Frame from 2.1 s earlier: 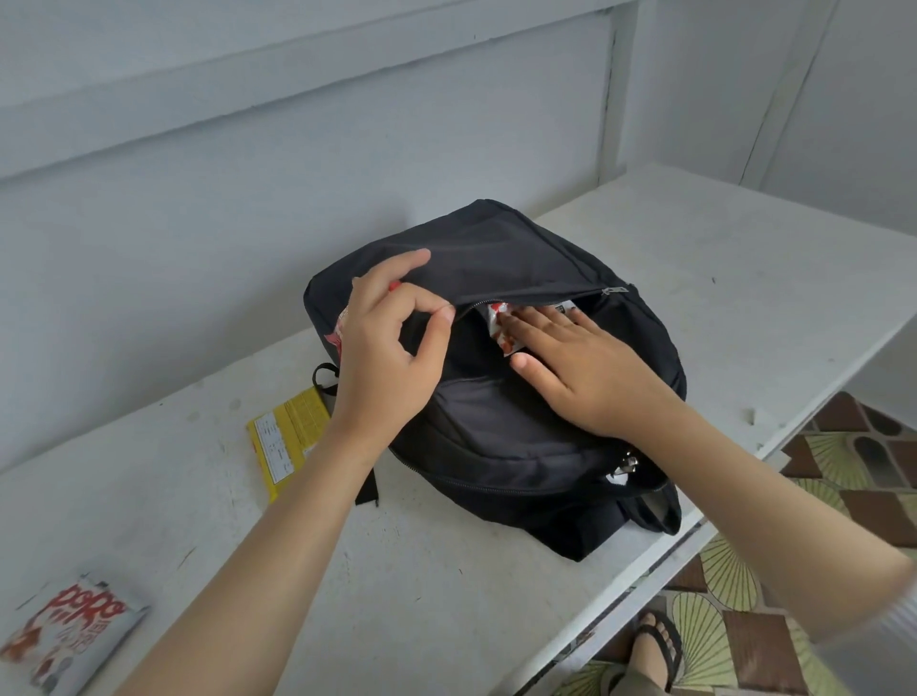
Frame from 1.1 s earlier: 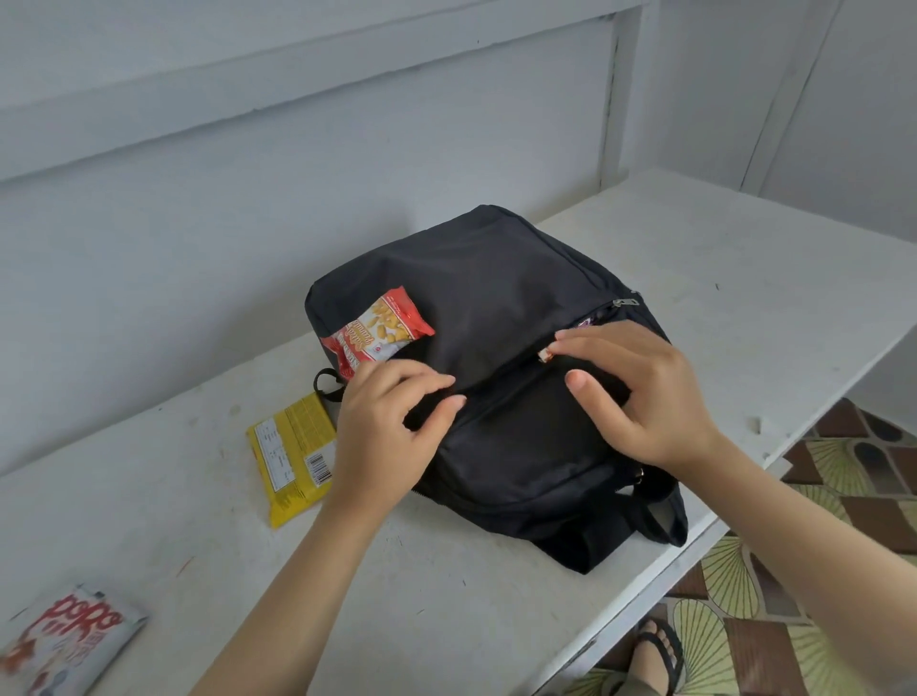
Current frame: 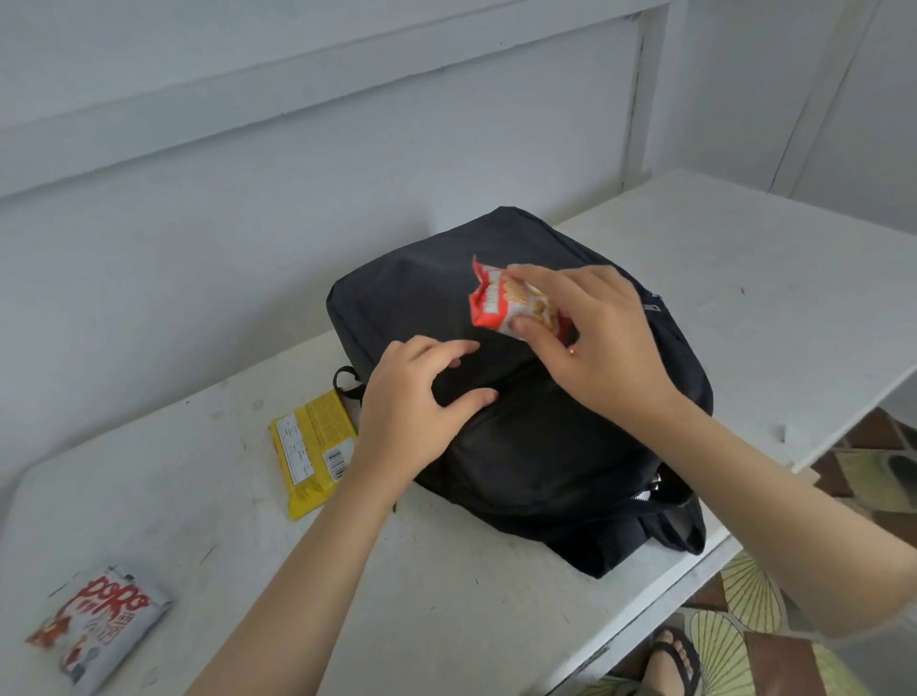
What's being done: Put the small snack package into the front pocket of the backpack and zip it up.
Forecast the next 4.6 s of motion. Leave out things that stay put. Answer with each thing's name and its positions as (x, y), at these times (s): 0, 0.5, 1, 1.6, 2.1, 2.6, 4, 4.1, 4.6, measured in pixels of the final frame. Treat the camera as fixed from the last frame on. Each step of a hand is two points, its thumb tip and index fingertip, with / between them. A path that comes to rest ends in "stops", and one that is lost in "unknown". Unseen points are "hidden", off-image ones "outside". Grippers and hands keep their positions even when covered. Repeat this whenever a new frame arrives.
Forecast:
red and orange snack packet: (516, 304) (530, 380) (490, 325) hidden hidden hidden hidden hidden (484, 332)
white Popo snack packet: (100, 623) (100, 623) (100, 623) (100, 623) (100, 623) (100, 610) (491, 259) stops
yellow wafer packet: (314, 451) (314, 451) (314, 451) (314, 451) (314, 451) (300, 453) (600, 368) (600, 382) (557, 384)
left hand: (493, 382)/(477, 340) (466, 281)/(467, 290) (470, 278)/(468, 287) (477, 411)/(484, 378) (228, 539)/(231, 512) (174, 598)/(127, 582) (504, 397)/(489, 353) (481, 374)/(473, 361) (469, 301)/(460, 295)
right hand: (516, 317)/(516, 265) (534, 390)/(527, 358) (501, 378)/(486, 327) (519, 382)/(503, 328) (324, 522)/(306, 462) (284, 504)/(298, 464) (622, 420)/(616, 366) (629, 437)/(617, 381) (581, 434)/(570, 376)

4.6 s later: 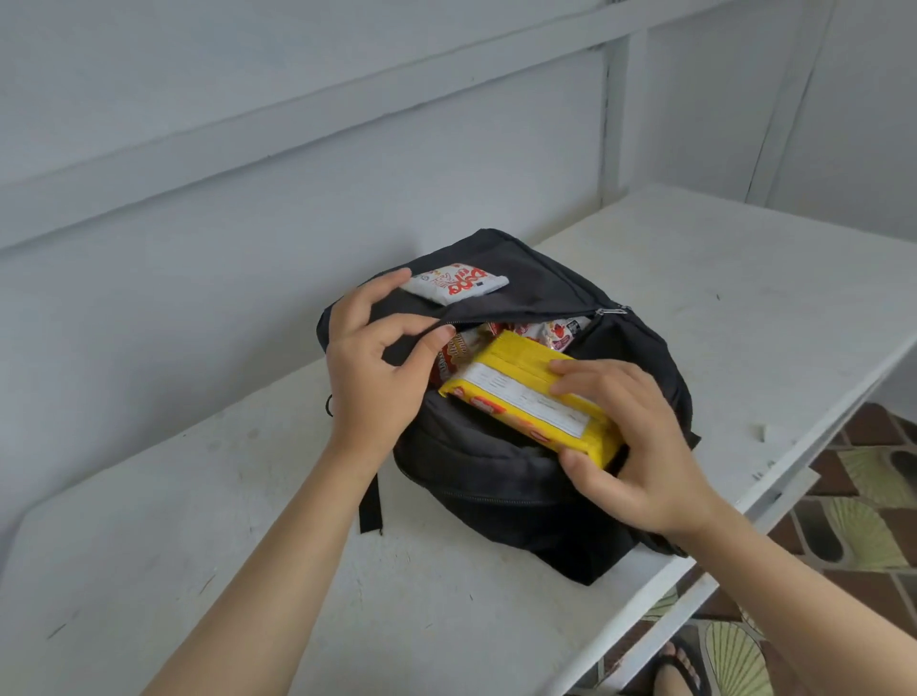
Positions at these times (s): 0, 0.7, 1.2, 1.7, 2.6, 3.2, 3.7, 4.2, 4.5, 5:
white Popo snack packet: (454, 283) (454, 283) (454, 283) (447, 284) (503, 395) (478, 379) (470, 357) (484, 390) stops
yellow wafer packet: (533, 397) (484, 358) (473, 348) (471, 347) (467, 347) (467, 347) (467, 347) hidden hidden hidden
left hand: (445, 323)/(437, 318) (446, 327)/(438, 321) (453, 342)/(441, 313) (451, 383)/(455, 364) (441, 324)/(439, 314) (443, 333)/(440, 327) (441, 338)/(445, 334) (458, 397)/(465, 380) (455, 402)/(463, 385) (513, 354)/(517, 320)
right hand: (557, 444)/(545, 389) (520, 403)/(501, 364) (488, 372)/(453, 371) (434, 296)/(446, 249) (495, 416)/(500, 384) (496, 425)/(471, 401) (440, 416)/(421, 379) (603, 340)/(588, 318) (620, 329)/(612, 325) (597, 320)/(591, 323)

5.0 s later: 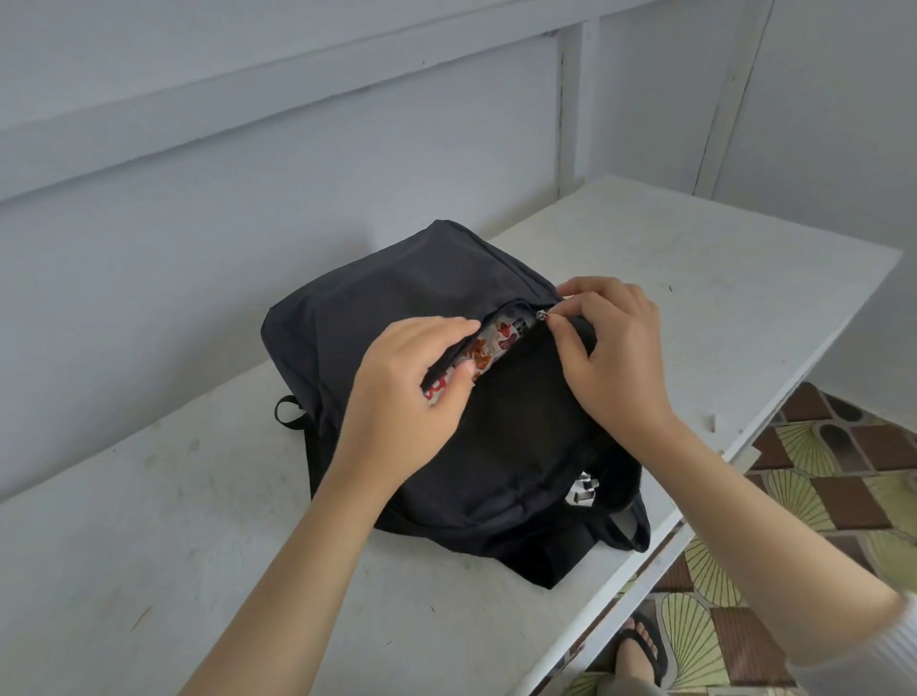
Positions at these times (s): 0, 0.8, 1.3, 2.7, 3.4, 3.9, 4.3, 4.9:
left hand: (469, 357)/(472, 320) (516, 330)/(520, 333) (499, 350)/(497, 368) (449, 389)/(423, 341) (473, 402)/(457, 379) (449, 381)/(440, 410) (355, 451)/(337, 492) (402, 398)/(410, 361)
right hand: (553, 318)/(548, 321) (549, 328)/(527, 298) (529, 335)/(522, 330) (491, 378)/(495, 391) (489, 384)/(489, 392) (478, 375)/(467, 354) (480, 362)/(478, 364) (584, 304)/(569, 285)

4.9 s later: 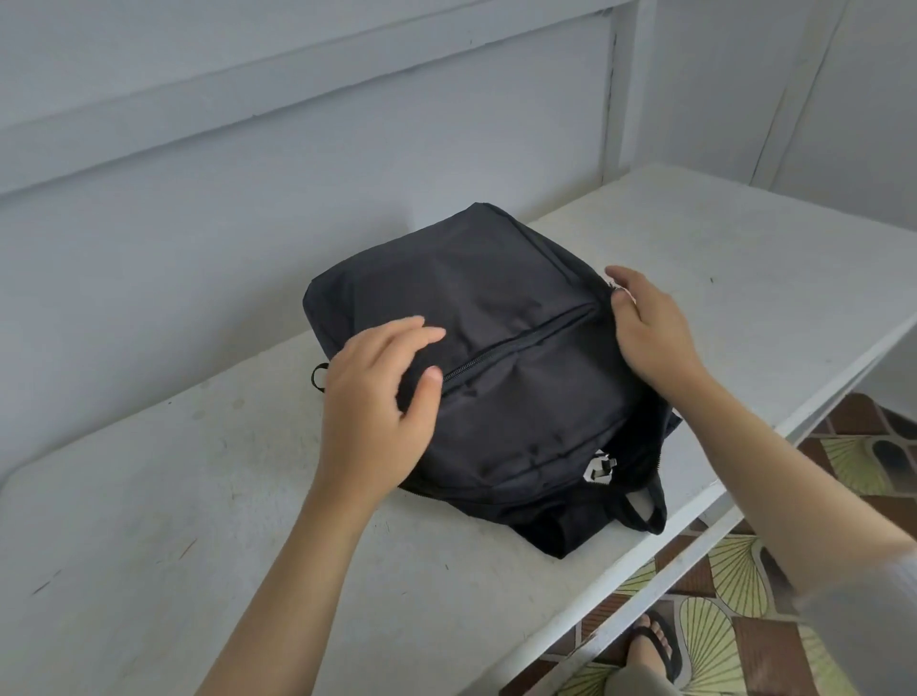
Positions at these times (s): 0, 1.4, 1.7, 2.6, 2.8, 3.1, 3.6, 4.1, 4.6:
left hand: (430, 363)/(440, 331) (502, 385)/(499, 343) (510, 383)/(503, 337) (644, 467)/(601, 477) (620, 453)/(603, 473) (610, 453)/(605, 481) (587, 462)/(581, 498) (576, 476)/(568, 517) (490, 507)/(484, 548)
right hand: (618, 288)/(603, 268) (708, 405)/(702, 415) (702, 446)/(700, 456) (651, 481)/(630, 480) (666, 464)/(628, 451) (629, 462)/(609, 440) (622, 443)/(615, 440) (638, 443)/(627, 434) (654, 442)/(642, 426)

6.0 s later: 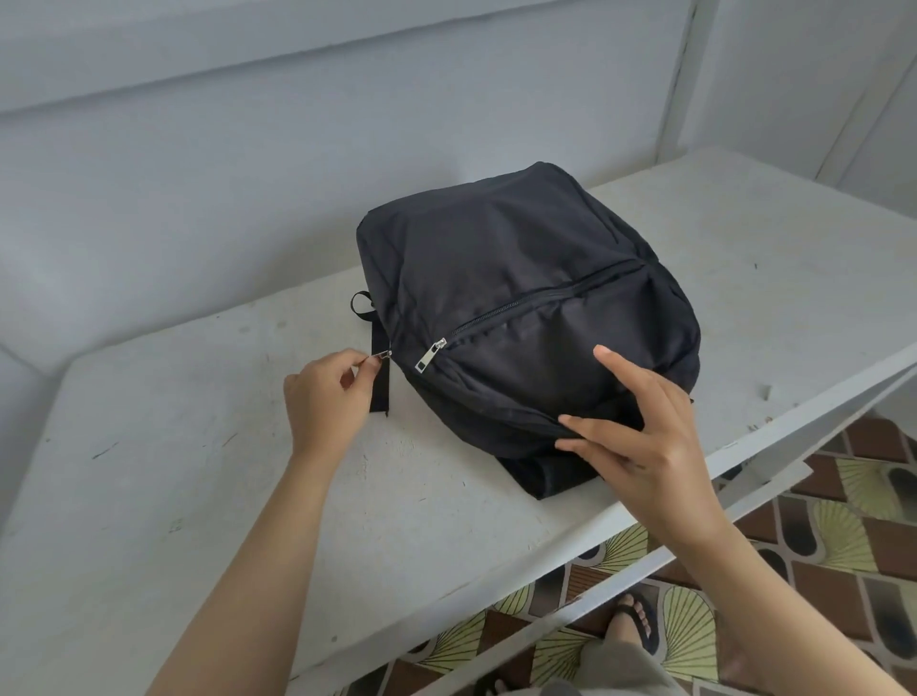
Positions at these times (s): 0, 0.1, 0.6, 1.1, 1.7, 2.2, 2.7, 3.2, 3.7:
black backpack: (527, 319) (527, 317) (530, 311) (551, 283) (593, 211) (501, 61) (468, 52) (456, 56) (417, 86)
left hand: (372, 353)/(373, 374) (378, 352)/(380, 367) (525, 389)/(527, 370) (536, 314)/(527, 332) (524, 133)/(528, 170) outside outside (419, 116)/outside (369, 73)/outside
right hand: (565, 428)/(559, 414) (565, 428)/(559, 413) (668, 390)/(656, 345) (693, 328)/(671, 284) (738, 135)/(695, 164) outside (504, 54)/outside (496, 122)/(587, 7) (458, 83)/outside

